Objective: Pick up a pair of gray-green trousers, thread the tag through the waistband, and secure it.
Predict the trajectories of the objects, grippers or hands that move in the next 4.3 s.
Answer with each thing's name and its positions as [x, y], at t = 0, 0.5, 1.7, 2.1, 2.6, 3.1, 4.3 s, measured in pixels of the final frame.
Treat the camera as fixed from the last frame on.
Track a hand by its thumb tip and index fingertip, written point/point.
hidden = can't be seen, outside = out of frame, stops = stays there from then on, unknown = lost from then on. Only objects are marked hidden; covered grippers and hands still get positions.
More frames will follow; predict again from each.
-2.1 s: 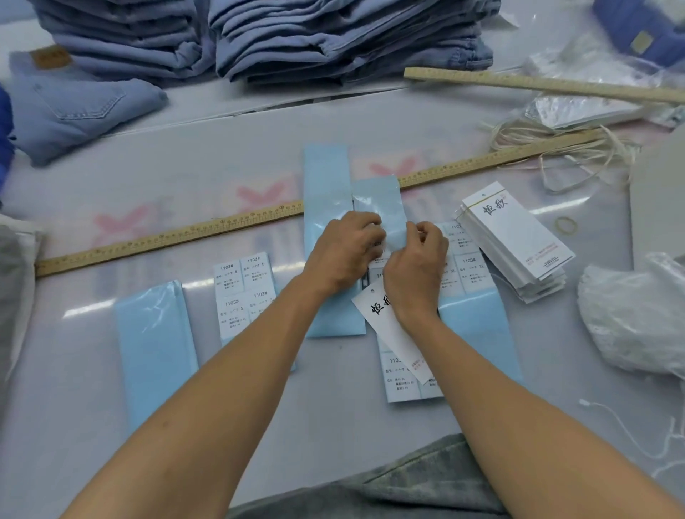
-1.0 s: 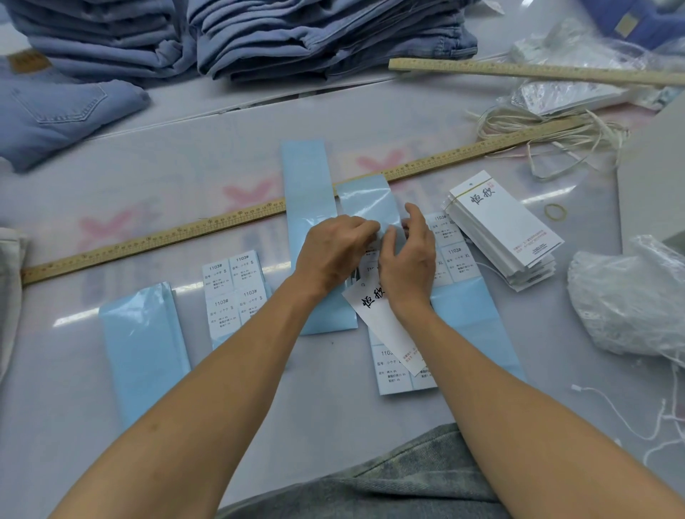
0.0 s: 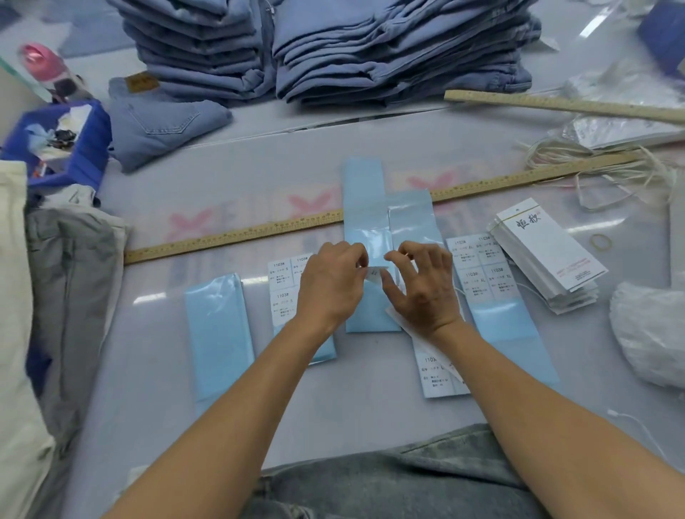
white hang tag with black characters: [412, 332] [412, 332] [398, 306] [374, 323] [381, 357] [491, 467] outside
small white printed sticker: [374, 273] [380, 269] [450, 196] [370, 382] [372, 459] outside outside
left hand: [363, 263]/[363, 265] [370, 262]/[372, 260] [361, 288]/[364, 280] [316, 314]/[322, 303] [349, 411]/[327, 364] outside outside
right hand: [388, 265]/[392, 253] [394, 262]/[394, 262] [456, 211]/[455, 212] [388, 367]/[391, 393] [384, 464]/[397, 360] outside outside

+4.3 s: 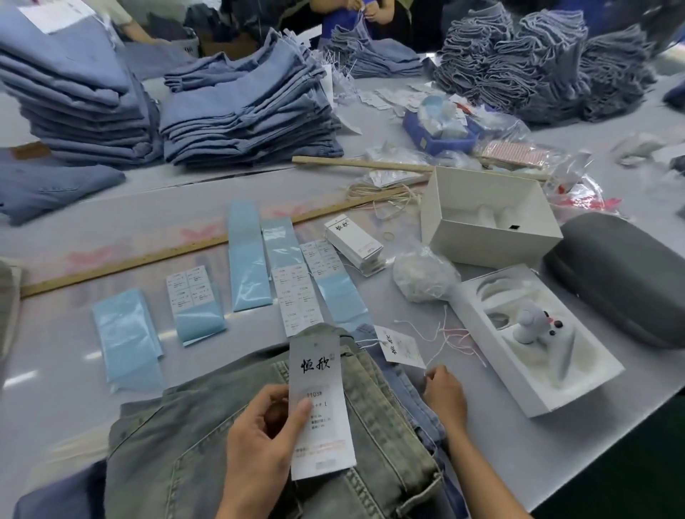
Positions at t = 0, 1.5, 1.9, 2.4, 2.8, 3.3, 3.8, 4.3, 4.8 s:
white hang tag with black characters: [319, 405] [317, 384] [316, 403] [310, 353] [309, 370] [307, 397] [356, 399] [390, 400] [414, 400]
small white printed sticker: [318, 412] [324, 397] [319, 403] hidden hidden hidden hidden hidden hidden
thin white tag string: hidden [311, 326] [302, 339] [296, 353] [272, 344] [240, 332] [335, 311] [340, 350] [332, 359]
left hand: [308, 405]/[303, 397] [314, 348]/[293, 315] [289, 343]/[298, 332] [292, 345]/[286, 322] [289, 354]/[292, 337] [221, 331]/[220, 325] [326, 314]/[328, 310] [326, 348]/[322, 339] [318, 340]/[323, 343]
right hand: [431, 382]/[430, 382] [320, 330]/[317, 325] [309, 338]/[309, 330] [302, 343]/[306, 342] [307, 358]/[307, 354] [334, 323]/[337, 294] [339, 329]/[336, 316] [347, 356]/[349, 360] [330, 359]/[333, 365]

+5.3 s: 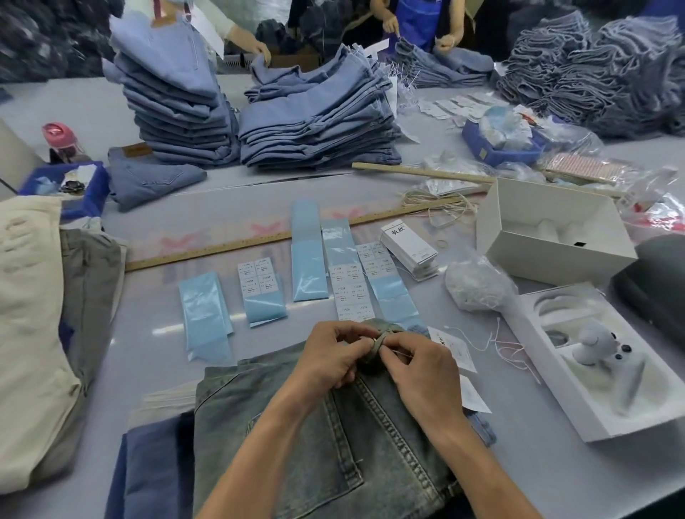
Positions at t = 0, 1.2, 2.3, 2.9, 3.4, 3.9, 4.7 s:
white hang tag with black characters: [472, 396] [385, 361] [409, 356] [394, 352] [392, 351] [393, 349] [399, 358]
thin white tag string: [379, 345] [366, 306] [405, 339] [400, 343] [401, 346] [400, 337] [377, 328]
left hand: [370, 340]/[378, 338] [347, 275]/[350, 269] [394, 330]/[401, 316] [391, 335]/[389, 319] [396, 335]/[390, 318] [400, 343]/[386, 325] [371, 326]/[372, 324]
right hand: [381, 348]/[375, 342] [385, 351]/[381, 342] [423, 326]/[416, 324] [402, 331]/[397, 330] [403, 331]/[396, 326] [404, 339]/[390, 337] [395, 346]/[391, 315]

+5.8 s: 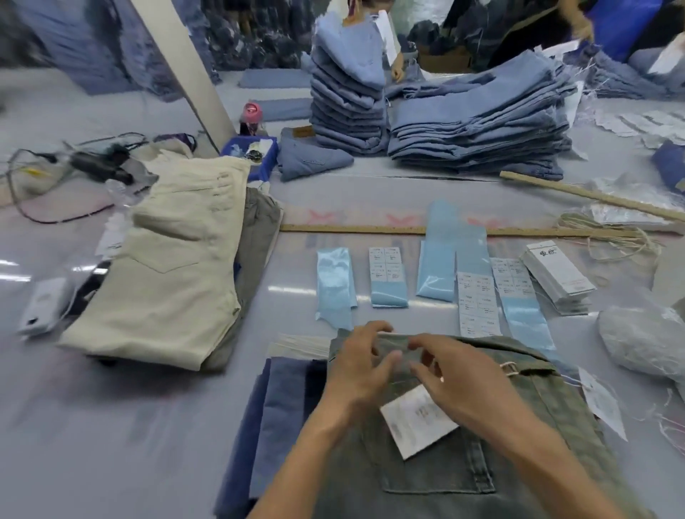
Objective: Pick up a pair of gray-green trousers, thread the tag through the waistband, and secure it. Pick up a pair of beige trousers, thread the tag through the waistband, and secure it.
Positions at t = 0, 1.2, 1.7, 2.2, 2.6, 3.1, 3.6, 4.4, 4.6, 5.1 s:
beige trousers: [171, 268] [123, 180] [299, 315] [457, 438] [432, 445] [415, 448] [436, 410] [457, 444] [464, 439] [456, 443]
left hand: [399, 352]/[395, 330] [120, 185]/[118, 189] unknown
right hand: [407, 358]/[402, 338] [231, 281]/[218, 291] unknown

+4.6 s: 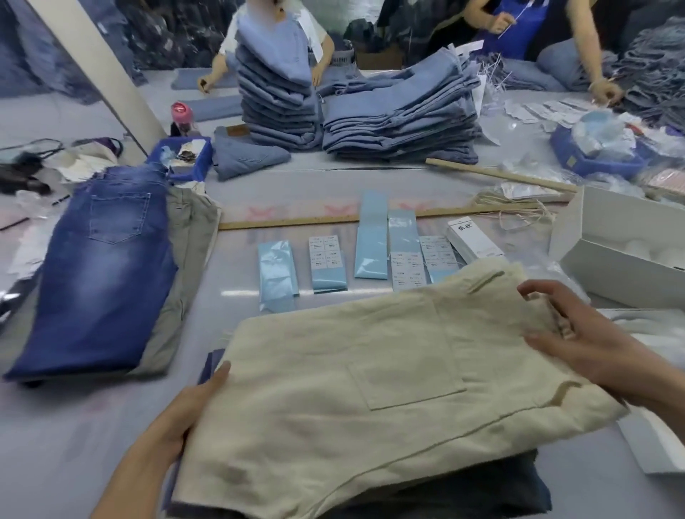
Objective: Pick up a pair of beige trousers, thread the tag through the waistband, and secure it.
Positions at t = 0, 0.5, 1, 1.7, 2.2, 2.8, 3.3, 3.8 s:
beige trousers: [391, 391] [377, 391] [363, 400] [363, 400] [363, 400] [363, 400] [364, 407] [376, 423]
left hand: [234, 367]/[234, 392] [170, 356]/[156, 372] [241, 348]/[215, 319] [438, 435]/[426, 389] [422, 373]/[417, 340] [413, 359]/[412, 335] [540, 356]/[523, 330] [545, 405]/[530, 363]
right hand: [523, 336]/[517, 290] [550, 355]/[533, 307] [541, 307]/[543, 268] [484, 433]/[470, 399] [435, 367]/[441, 351] [487, 309]/[482, 299] [513, 461]/[513, 411] [528, 481]/[520, 478]

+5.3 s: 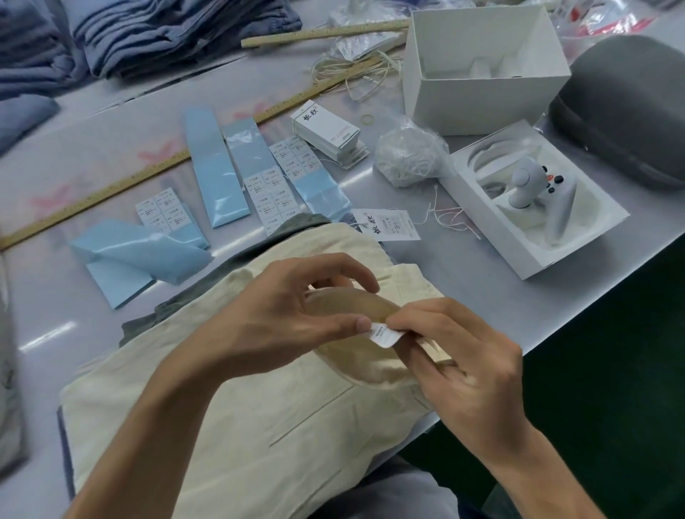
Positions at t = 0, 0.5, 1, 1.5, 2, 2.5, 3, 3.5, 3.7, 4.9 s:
beige trousers: [257, 391] [275, 357] [275, 357] [275, 357] [275, 357] [275, 357] hidden hidden hidden hidden
folded empty blue backing sheet: [131, 258] [131, 258] [131, 258] [135, 255] [108, 266] [117, 279] stops
long blue strip of white stickers: [261, 175] [261, 175] [261, 175] [261, 175] [261, 175] [262, 181] [275, 185] stops
left hand: [374, 320]/[378, 290] [291, 250]/[301, 267] [275, 299]/[281, 282] [165, 261]/[154, 240] [120, 277]/[121, 271] [247, 193]/[251, 188] [276, 183]/[261, 160] [275, 184]/[261, 161] [275, 184]/[260, 161] [276, 183]/[255, 161]
right hand: [396, 325]/[394, 320] [488, 265]/[489, 239] [350, 293]/[349, 253] [223, 175]/[230, 171] [256, 224]/[248, 222] [296, 204]/[289, 203] [281, 173]/[278, 163] [281, 172]/[279, 167] [282, 172]/[279, 169] [278, 170]/[275, 165]

